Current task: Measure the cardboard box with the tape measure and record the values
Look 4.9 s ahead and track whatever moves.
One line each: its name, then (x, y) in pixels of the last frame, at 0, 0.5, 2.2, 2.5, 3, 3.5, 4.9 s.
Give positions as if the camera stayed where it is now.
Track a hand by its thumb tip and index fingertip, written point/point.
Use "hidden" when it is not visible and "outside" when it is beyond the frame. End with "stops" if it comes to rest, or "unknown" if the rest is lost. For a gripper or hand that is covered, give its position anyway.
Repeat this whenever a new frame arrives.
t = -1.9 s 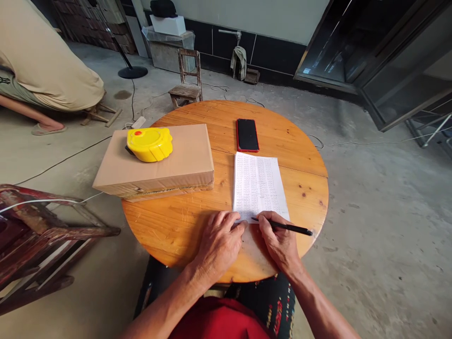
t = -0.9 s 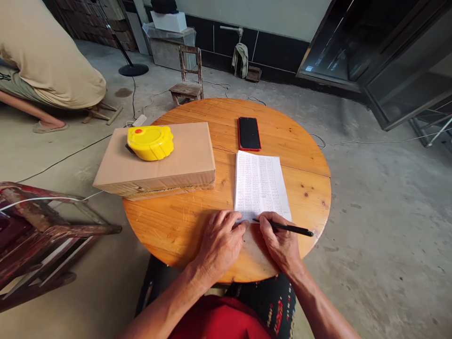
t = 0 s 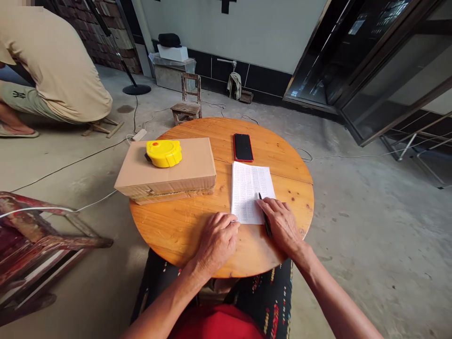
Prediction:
brown cardboard box: (168, 169) (168, 169) hidden (179, 175) (184, 186) (174, 189) (174, 189)
yellow tape measure: (164, 153) (164, 153) (239, 169) (241, 167) (243, 187) (272, 225) (279, 211)
black pen: (265, 216) (277, 221) stops
right hand: (267, 213)/(256, 202) (277, 219)/(262, 207) (222, 180)/(231, 160) (251, 164)/(243, 159) (252, 184)/(246, 176) (287, 235)/(261, 208) (265, 203)/(248, 191)

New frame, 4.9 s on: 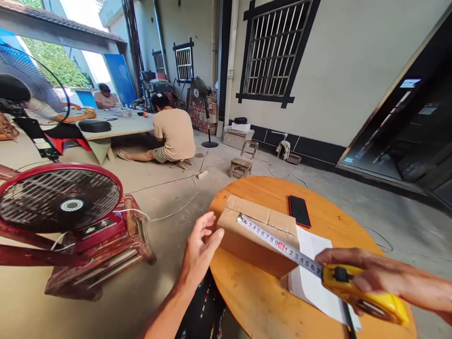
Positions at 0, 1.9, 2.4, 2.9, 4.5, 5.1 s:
brown cardboard box: (257, 236) (260, 234) (258, 235) (256, 231) (250, 232) (243, 219)
yellow tape measure: (364, 294) (257, 320) (291, 313) (322, 307) hidden hidden
left hand: (221, 231)/(214, 217) (233, 231)/(230, 212) (234, 231)/(231, 213) (231, 234)/(223, 217) (231, 238)/(227, 219) (222, 221)/(217, 211)
right hand: (350, 278)/(326, 261) (259, 303)/(238, 303) unknown

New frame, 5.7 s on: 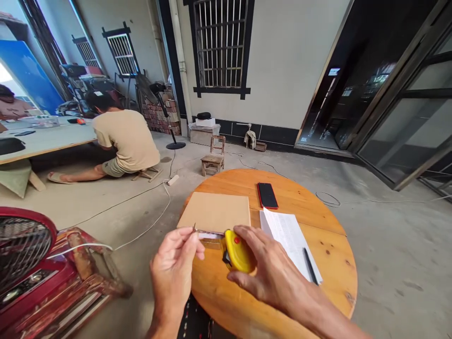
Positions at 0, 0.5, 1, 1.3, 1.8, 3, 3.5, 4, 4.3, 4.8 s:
yellow tape measure: (239, 251) (214, 212) stops
black pen: (310, 266) (310, 266) (322, 280) (322, 280) (388, 294) (320, 277) stops
left hand: (197, 233)/(193, 230) (197, 232)/(194, 221) (221, 253)/(221, 236) (299, 288)/(310, 284) (280, 287)/(289, 284) (279, 285)/(287, 280) stops
right hand: (235, 274)/(231, 237) (211, 226)/(213, 209) (313, 252)/(304, 253) (326, 282)/(312, 280) (358, 283)/(347, 280) (299, 272)/(295, 278) stops

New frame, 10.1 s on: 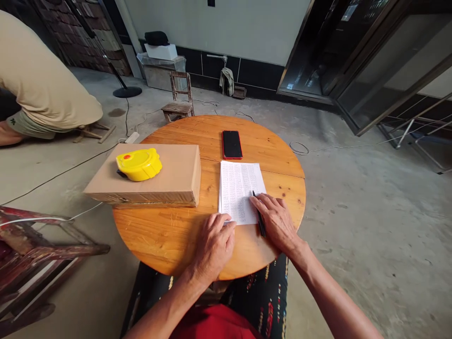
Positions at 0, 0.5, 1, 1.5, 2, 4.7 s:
brown cardboard box: (147, 175) (147, 175) (147, 175) (147, 175) (147, 175) (155, 187)
black pen: (259, 214) (246, 211) stops
left hand: (230, 229)/(239, 227) (223, 231)/(233, 223) (221, 232)/(230, 222) (203, 245)/(215, 231) (79, 203)/(61, 184) (73, 197)/(65, 176)
right hand: (261, 210)/(249, 200) (262, 213)/(249, 202) (266, 206)/(254, 195) (262, 202)/(252, 194) (162, 176)/(163, 153) unknown

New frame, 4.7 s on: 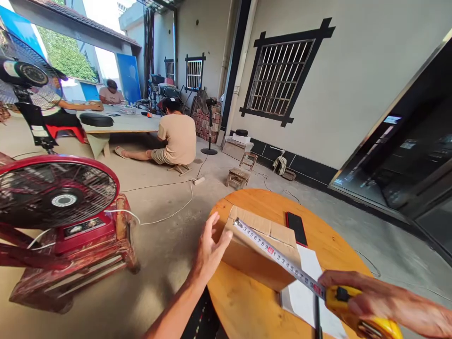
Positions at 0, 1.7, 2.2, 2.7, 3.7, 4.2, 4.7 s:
brown cardboard box: (261, 248) (260, 247) (261, 248) (257, 248) (252, 233) (252, 233) (252, 237)
yellow tape measure: hidden hidden hidden (302, 309) (261, 317) (275, 335) outside
left hand: (227, 233)/(217, 216) (232, 233)/(235, 227) (233, 234)/(235, 226) (228, 246)/(221, 227) (225, 240)/(225, 230) (224, 238)/(222, 225) (219, 236)/(218, 230)

